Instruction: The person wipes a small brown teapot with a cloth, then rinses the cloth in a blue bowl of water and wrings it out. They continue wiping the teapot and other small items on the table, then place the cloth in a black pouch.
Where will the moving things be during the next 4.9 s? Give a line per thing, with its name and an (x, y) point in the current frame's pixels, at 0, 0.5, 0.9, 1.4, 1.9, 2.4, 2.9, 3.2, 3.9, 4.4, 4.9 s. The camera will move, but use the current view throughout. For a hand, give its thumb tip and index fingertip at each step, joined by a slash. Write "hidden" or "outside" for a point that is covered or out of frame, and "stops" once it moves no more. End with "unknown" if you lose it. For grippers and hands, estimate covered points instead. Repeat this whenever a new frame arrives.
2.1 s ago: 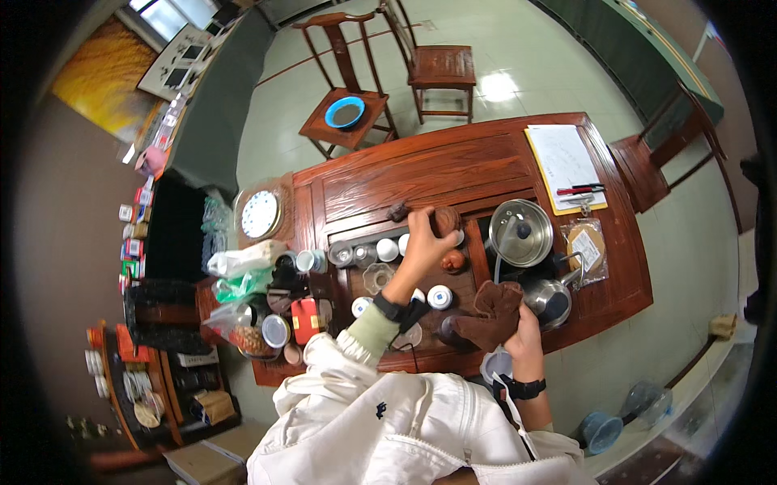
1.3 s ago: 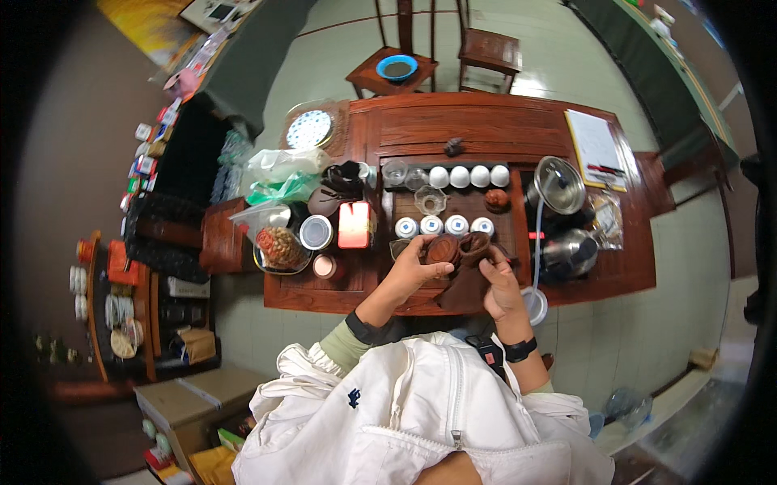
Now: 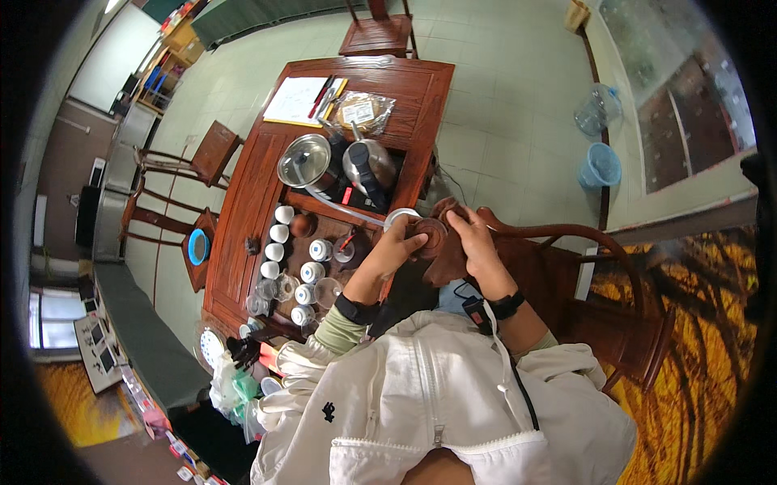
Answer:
round wooden coaster: (429, 236) (454, 258) (438, 245) (445, 234) (448, 236) (445, 236) (433, 232) (423, 232) (400, 232) (394, 248) (402, 249)
brown cloth: (448, 249) (471, 263) (478, 269) (457, 229) (457, 230) (452, 217) (447, 211) (434, 219) (431, 240) (404, 245) (428, 231)
left hand: (425, 236)/(426, 221) (456, 250)/(457, 248) (433, 241)/(436, 241) (454, 241)/(452, 229) (449, 238)/(448, 234) (453, 245)/(446, 242) (435, 241)/(426, 234) (427, 238)/(420, 235) (407, 243)/(401, 233) (405, 252)/(399, 237) (407, 261)/(394, 253)
right hand: (450, 210)/(446, 207) (462, 256)/(465, 237) (480, 252)/(478, 242) (447, 253)/(445, 231) (442, 235)/(451, 214) (454, 218)/(455, 206) (452, 218)/(443, 195) (424, 215)/(432, 204) (451, 204)/(432, 207) (401, 246)/(396, 224) (435, 216)/(424, 209)

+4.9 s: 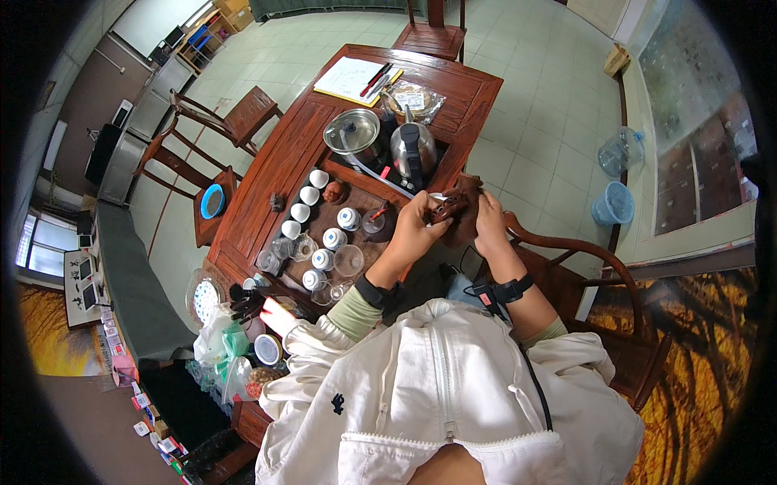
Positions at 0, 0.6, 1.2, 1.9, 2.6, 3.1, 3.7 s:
round wooden coaster: (447, 209) (439, 201) (428, 191) (438, 204) (421, 185) (416, 194) (432, 208)
brown cloth: (465, 206) (450, 190) (468, 188) (455, 199) (445, 198) (431, 193) (465, 191)
left hand: (449, 221)/(439, 210) (442, 213)/(445, 196) (428, 203)/(421, 189) (434, 209)/(435, 196) (405, 178)/(422, 179) (403, 173)/(423, 178) (408, 184)/(432, 192)
right hand: (475, 192)/(464, 186) (456, 202)/(454, 179) (492, 175)/(474, 163) (463, 183)/(451, 174) (454, 196)/(444, 172) (433, 208)/(432, 172) (478, 172)/(472, 170)

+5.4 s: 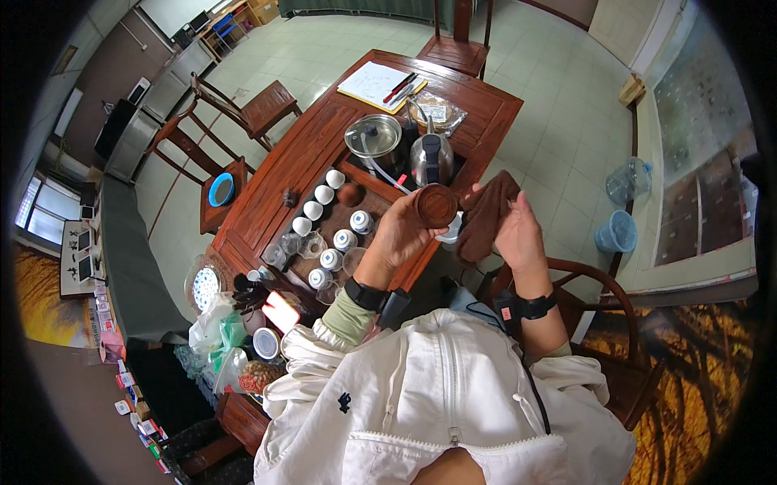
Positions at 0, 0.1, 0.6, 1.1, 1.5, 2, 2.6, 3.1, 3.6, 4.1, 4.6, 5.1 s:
round wooden coaster: (436, 206) (434, 204) (434, 210) (432, 209) (428, 208) (430, 210) (428, 212) (419, 202) (420, 202) (424, 204) (421, 206) (429, 213)
brown cloth: (484, 216) (478, 220) (454, 205) (446, 211) (453, 217) (444, 213) (448, 206) (449, 212) (427, 227) (439, 225) (459, 206) (450, 208)
left hand: (411, 190)/(439, 190) (411, 189)/(440, 187) (416, 188)/(446, 186) (416, 186)/(448, 187) (407, 185)/(443, 187) (413, 188)/(445, 190) (406, 188)/(439, 187) (394, 181)/(428, 179) (394, 183)/(428, 181) (400, 181)/(433, 181) (398, 181)/(436, 186) (411, 189)/(442, 197)
right hand: (520, 193)/(491, 180) (496, 205)/(478, 191) (457, 221)/(455, 210) (445, 233)/(441, 227) (456, 234)/(452, 228) (440, 232)/(439, 225) (453, 222)/(452, 215) (451, 228)/(451, 224) (433, 239)/(430, 235) (444, 234)/(441, 227) (460, 222)/(454, 213) (441, 224)/(443, 213)

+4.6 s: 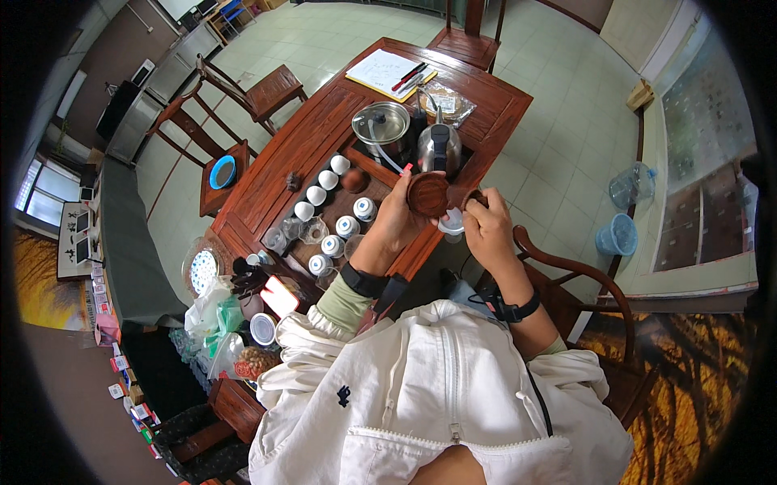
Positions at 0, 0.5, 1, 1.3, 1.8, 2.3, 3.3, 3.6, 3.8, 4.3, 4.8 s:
round wooden coaster: (429, 195) (437, 203) (437, 203) (434, 199) (435, 207) (433, 207) (443, 199) (444, 200) (449, 206) (447, 211) (438, 197)
brown cloth: (467, 198) (459, 198) (449, 211) (458, 212) (460, 196) (445, 206) (455, 235) (460, 239) (464, 240) (460, 190) (442, 224)
left hand: (407, 168)/(445, 176) (419, 178)/(451, 187) (421, 176)/(447, 182) (415, 173)/(443, 183) (421, 180)/(451, 193) (418, 183)/(443, 192) (423, 181)/(437, 187) (422, 179)/(446, 188) (431, 185)/(456, 194) (432, 182)/(461, 197) (418, 171)/(455, 179)
right hand: (468, 213)/(463, 204) (449, 214)/(451, 204) (441, 230)/(444, 226) (454, 232)/(455, 228) (453, 211)/(455, 208) (437, 227)/(440, 225) (450, 208)/(455, 191) (461, 202)/(463, 195) (466, 201)/(473, 200) (462, 204)/(459, 193) (451, 231)/(441, 228)

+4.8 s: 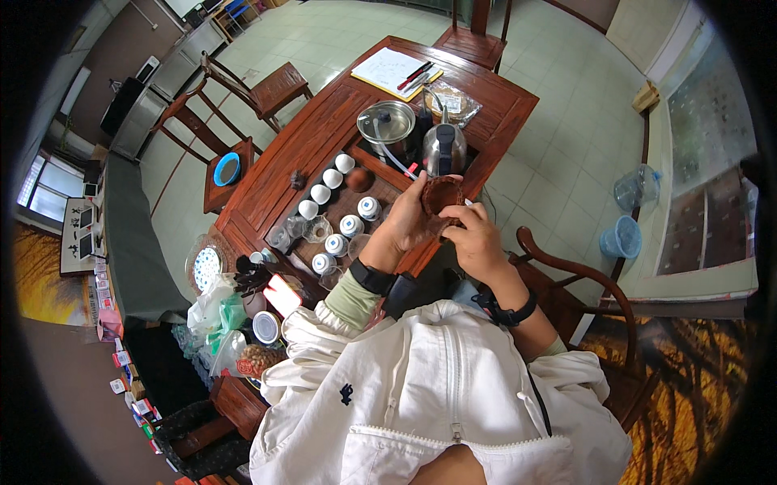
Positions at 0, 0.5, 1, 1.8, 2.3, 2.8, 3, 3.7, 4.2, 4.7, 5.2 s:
round wooden coaster: (443, 198) (441, 203) (442, 205) (438, 202) (429, 189) (343, 190) (337, 192) (343, 197) hidden hidden hidden
brown cloth: (447, 226) (456, 200) (457, 211) (454, 200) (445, 210) (451, 189) (445, 187) (457, 181) (450, 177) (446, 179) (446, 187)
left hand: (423, 171)/(460, 181) (423, 180)/(452, 187) (425, 178)/(453, 187) (421, 178)/(450, 189) (416, 172)/(442, 181) (352, 188)/(350, 197) (350, 196)/(334, 205) (358, 207)/(342, 205) (357, 200)/(343, 201) (309, 186)/(290, 188) (307, 186)/(297, 186)
right hand: (455, 233)/(446, 230) (454, 219)/(453, 205) (450, 229)/(446, 221) (459, 210)/(453, 200) (442, 202)/(438, 198) (456, 152)/(446, 148) (449, 152)/(438, 150) (466, 145)/(457, 145) (457, 144)/(447, 144) (455, 156)/(445, 147) (456, 158)/(446, 161)

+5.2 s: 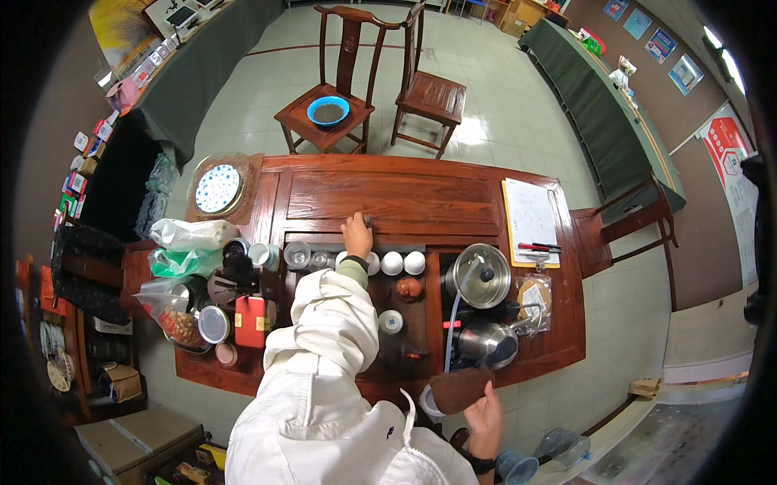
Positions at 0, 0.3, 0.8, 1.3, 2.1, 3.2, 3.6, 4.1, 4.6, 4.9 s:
brown cloth: (460, 389) (449, 376) (432, 353) (435, 386) (422, 370) (437, 365) (445, 370) (431, 375) (425, 362) (436, 354)
small dark clay figurine: (364, 221) (374, 237) (377, 334) (375, 376) (385, 392) (403, 390) (402, 397) (396, 385) (392, 379) (402, 382)
left hand: (368, 228)/(361, 218) (387, 240)/(382, 237) (362, 300)/(390, 309) (362, 323)/(397, 338) (391, 370)/(407, 357) (403, 382)/(414, 352) (407, 396)/(417, 352) (398, 360)/(416, 339) (397, 361)/(413, 340) (402, 378)/(411, 345)
right hand: (491, 382)/(483, 370) (488, 361)/(470, 349) (448, 366)/(449, 333) (431, 391)/(437, 364) (401, 382)/(415, 362) (433, 380)/(430, 361) (442, 389)/(443, 363) (419, 392)/(430, 365) (415, 378)/(425, 355) (435, 366)/(435, 348)

